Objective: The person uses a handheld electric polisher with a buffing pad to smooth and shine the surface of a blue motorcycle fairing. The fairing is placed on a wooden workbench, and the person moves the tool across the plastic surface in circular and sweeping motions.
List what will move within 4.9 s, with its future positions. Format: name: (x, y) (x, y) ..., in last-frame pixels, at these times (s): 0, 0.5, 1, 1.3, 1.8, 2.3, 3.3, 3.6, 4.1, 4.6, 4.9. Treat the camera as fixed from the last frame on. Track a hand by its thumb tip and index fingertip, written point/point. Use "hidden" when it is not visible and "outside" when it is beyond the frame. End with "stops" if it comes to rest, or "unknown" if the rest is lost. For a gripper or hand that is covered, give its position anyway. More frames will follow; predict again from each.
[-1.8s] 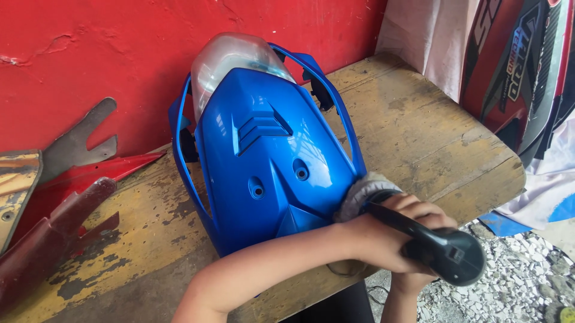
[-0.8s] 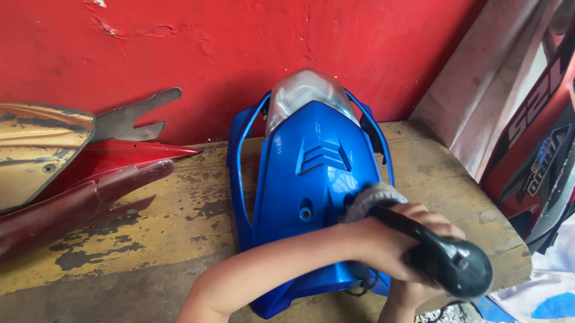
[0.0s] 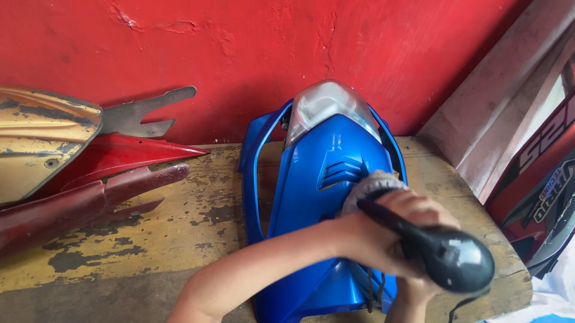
black electric polisher with buffing pad: (420, 233) (404, 199) (359, 201) (319, 238) (277, 232) (257, 254) outside outside outside outside outside
left hand: (429, 285)/(450, 238) (404, 248)/(425, 188) (356, 250)/(372, 193) (316, 274)/(323, 227) (283, 258)/(271, 211) (262, 254)/(253, 236) outside outside outside outside outside
right hand: (403, 241)/(430, 225) (386, 223)/(415, 204) (337, 221)/(403, 198) (315, 242)/(344, 224) (276, 235)/(295, 214) (257, 265)/(264, 241) outside outside outside outside outside

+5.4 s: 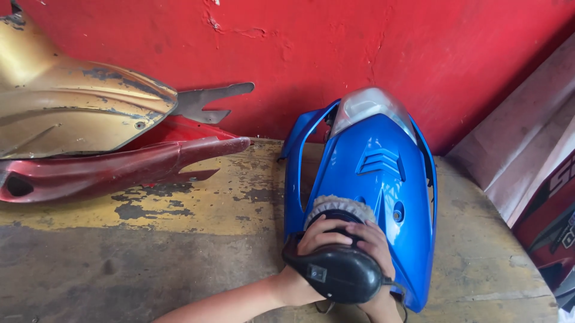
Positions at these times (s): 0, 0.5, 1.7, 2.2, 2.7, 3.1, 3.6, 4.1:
black electric polisher with buffing pad: (337, 251) (341, 197) (272, 195) (271, 233) (292, 278) (310, 286) (343, 262) (387, 250)
left hand: (350, 286)/(346, 246) (353, 224)/(350, 177) (291, 221)/(267, 179) (289, 262)/(259, 223) (292, 299)/(274, 285) outside/(301, 321) (326, 292)/(322, 282) (398, 267)/(400, 248)
right hand: (341, 267)/(359, 248) (339, 207)/(356, 189) (271, 218)/(278, 174) (271, 266)/(266, 216) (302, 290)/(301, 279) outside/(337, 317) (350, 292)/(354, 254) (397, 263)/(393, 240)

